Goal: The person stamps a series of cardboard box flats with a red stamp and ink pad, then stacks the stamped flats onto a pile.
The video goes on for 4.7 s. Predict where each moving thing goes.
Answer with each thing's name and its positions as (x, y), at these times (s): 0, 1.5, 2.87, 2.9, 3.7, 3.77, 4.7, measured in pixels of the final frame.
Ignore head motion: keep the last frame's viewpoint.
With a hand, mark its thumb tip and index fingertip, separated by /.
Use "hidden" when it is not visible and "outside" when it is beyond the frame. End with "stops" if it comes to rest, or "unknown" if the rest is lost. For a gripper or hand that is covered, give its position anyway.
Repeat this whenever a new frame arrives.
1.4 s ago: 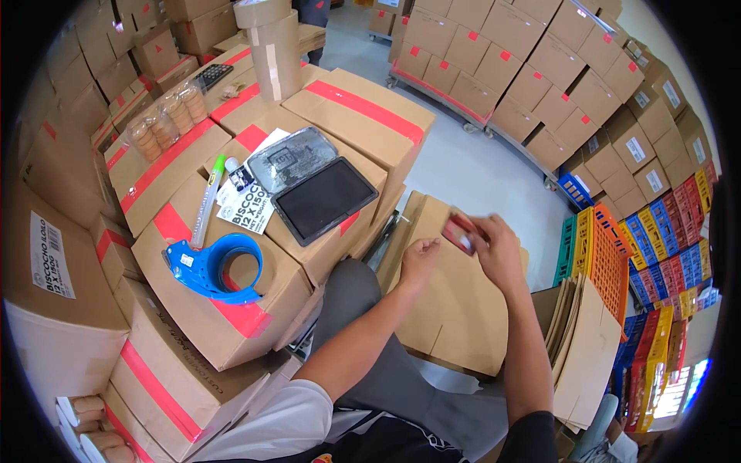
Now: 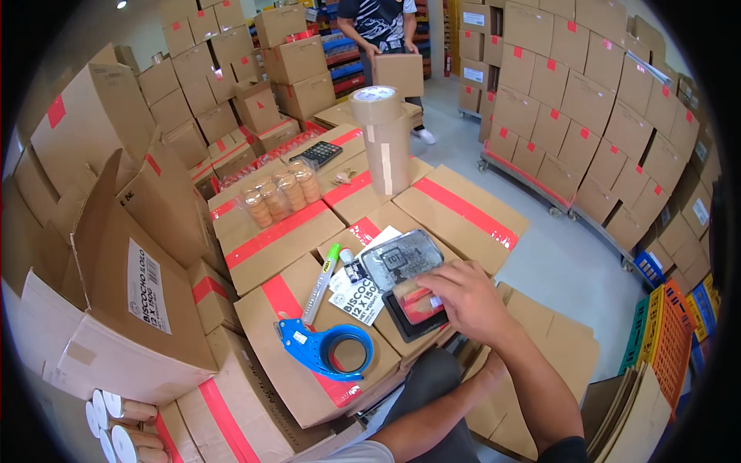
red wooden hand stamp: (419, 300) (578, 298) (544, 356) stops
left hand: (522, 342)/(523, 350) (507, 344)/(508, 346) (537, 357)/(533, 350) stops
right hand: (445, 296)/(423, 282) (579, 311)/(578, 289) (549, 364)/(558, 357) stops

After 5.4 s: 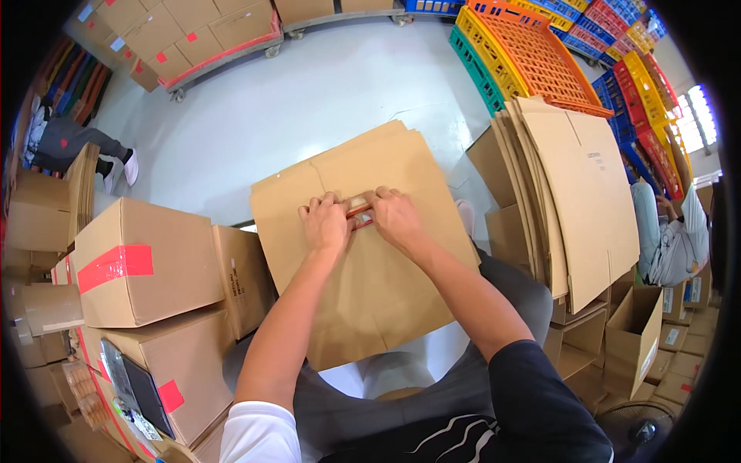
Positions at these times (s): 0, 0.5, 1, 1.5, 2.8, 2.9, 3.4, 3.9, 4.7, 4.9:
red wooden hand stamp: (360, 212) (364, 210) (387, 207) (376, 203) (258, 280) (277, 270) (269, 261) (264, 263) stops
flattened cardboard box: (364, 245) (364, 245) (364, 245) (364, 245) (355, 249) (373, 238) (369, 237) (371, 237) (386, 212) (394, 218)
left hand: (351, 220)/(348, 205) (352, 216)/(348, 205) (372, 210)/(369, 209) (367, 212)/(362, 198) (267, 277)/(265, 277) (286, 269)/(280, 269) (279, 259)/(280, 258) (270, 261)/(273, 258) (265, 272)/(270, 260) (267, 270)/(274, 256)
right hand: (375, 208)/(372, 198) (371, 205)/(378, 198) (387, 205)/(389, 200) (386, 197)/(385, 191) (435, 247)/(451, 235) (446, 238)/(461, 231) (462, 228)/(451, 213) (527, 259)/(492, 234) (523, 292)/(483, 263) (529, 306)/(488, 281)

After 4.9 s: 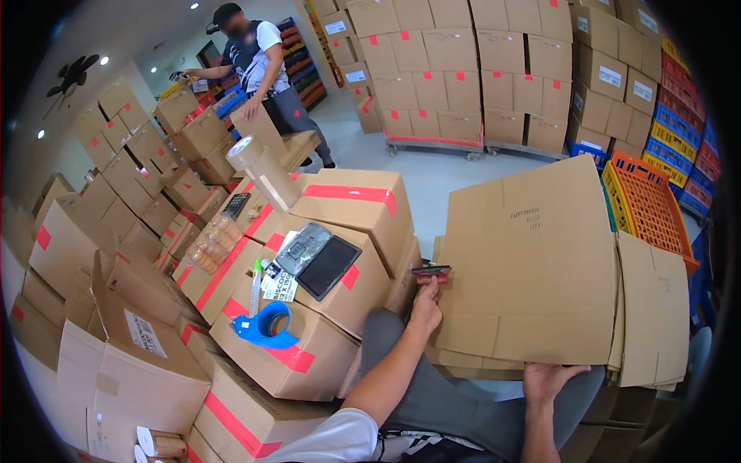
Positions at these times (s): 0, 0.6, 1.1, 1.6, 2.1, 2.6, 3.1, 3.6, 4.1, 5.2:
red wooden hand stamp: (431, 273) (429, 277) (440, 275) (438, 273) (479, 306) (497, 344) (355, 262) (316, 270) (322, 277) (429, 232)
flattened cardboard box: (527, 267) (539, 259) (654, 272) (647, 309) (648, 303) stops
left hand: (434, 275)/(440, 272) (427, 280)/(436, 282) (436, 277)/(445, 278) (434, 277)/(442, 278) (472, 312)/(471, 305) (496, 333)/(498, 326) (452, 281)/(460, 280) (448, 271)/(459, 273) (457, 273)/(464, 269) (444, 272)/(458, 274)
right hand: (588, 362)/(566, 331) (504, 332)/(503, 334) (662, 327)/(665, 322) (653, 352)/(675, 361) (521, 327)/(527, 310) (506, 343)/(506, 331) (375, 256)/(358, 245) (333, 259)/(313, 253) (339, 267)/(317, 266) (434, 241)/(426, 229)

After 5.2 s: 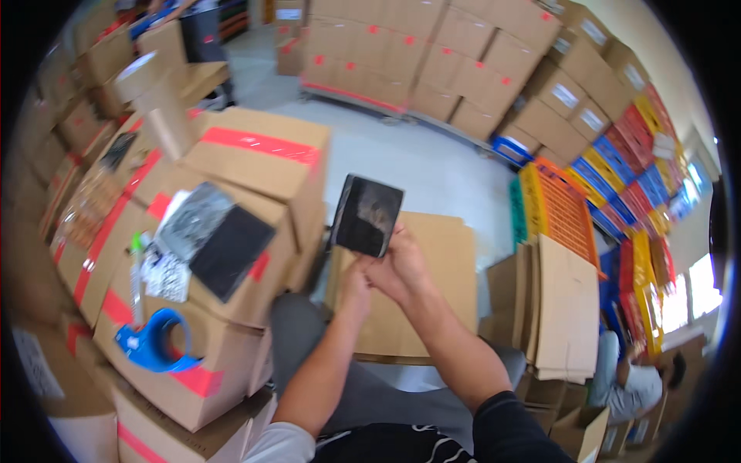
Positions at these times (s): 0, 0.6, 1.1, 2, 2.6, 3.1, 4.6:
red wooden hand stamp: (367, 215) (414, 314) (410, 264) stops
left hand: (356, 250)/(370, 252) (413, 311)/(411, 302) (406, 265)/(401, 257) (407, 261)/(402, 254) (407, 260)/(403, 252) (405, 259)/(405, 245) (403, 259)/(401, 254)
right hand: (371, 228)/(365, 211) (428, 310)/(422, 297) (422, 267)/(426, 257) (422, 265)/(429, 255) (420, 264)/(428, 255) (420, 268)/(423, 258) (419, 265)/(419, 263)

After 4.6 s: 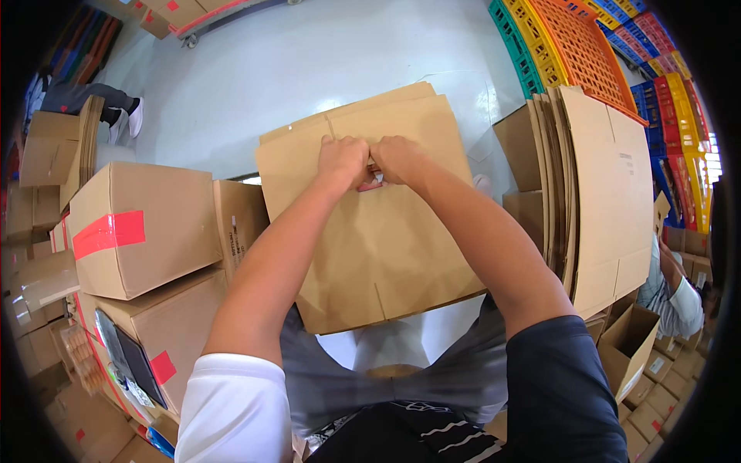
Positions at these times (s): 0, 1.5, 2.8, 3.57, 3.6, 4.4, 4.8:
red wooden hand stamp: (372, 174) (354, 165) (318, 230) (264, 225) (268, 222) (269, 224) (269, 228)
flattened cardboard box: (370, 212) (370, 212) (379, 186) (370, 201) (375, 199) (370, 176) (371, 167)
left hand: (362, 175)/(357, 170) (349, 168)/(348, 178) (318, 233)/(321, 240) (269, 224)/(278, 217) (266, 226)/(276, 218) (268, 231)/(276, 232) (270, 236)/(278, 236)
right hand: (390, 171)/(389, 168) (415, 187)/(438, 140) (461, 221)/(474, 206) (552, 211)/(513, 183) (558, 214)/(519, 182) (451, 233)/(444, 213) (386, 246)/(391, 228)

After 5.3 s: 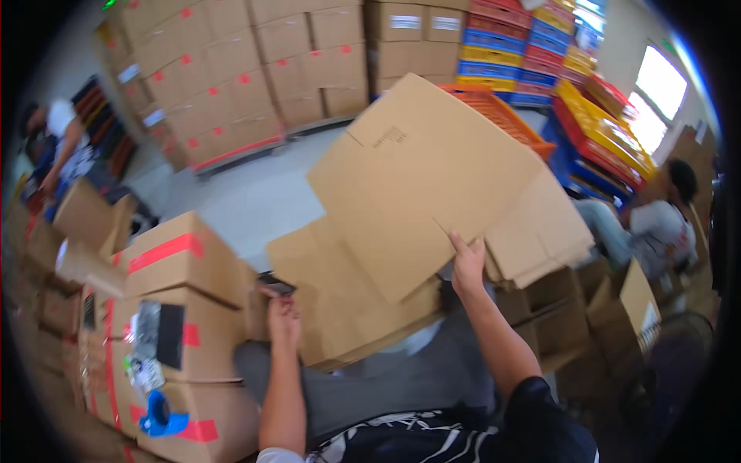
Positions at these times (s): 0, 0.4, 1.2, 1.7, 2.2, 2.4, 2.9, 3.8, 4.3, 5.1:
red wooden hand stamp: (276, 285) (295, 282) (354, 307) (287, 266) (183, 329) (177, 332) (177, 337) (184, 340) (246, 244) (384, 316)
flattened cardboard box: (417, 183) (520, 190) (518, 203) stops
left hand: (275, 296)/(280, 296) (293, 288)/(297, 289) (349, 308)/(346, 300) (295, 282)/(297, 282) (293, 273)/(308, 273) (295, 273)/(309, 277) (294, 273)/(305, 272) (308, 274)/(310, 269) (299, 276)/(311, 276) (374, 319)/(371, 310)
right hand: (454, 231)/(467, 216) (544, 230)/(547, 231) (425, 266)/(420, 252) (303, 263)/(292, 253) (183, 313)/(173, 313) (180, 319)/(170, 320) (178, 321)/(165, 323) (186, 324)/(173, 327) (256, 251)/(242, 241) (396, 309)/(385, 305)

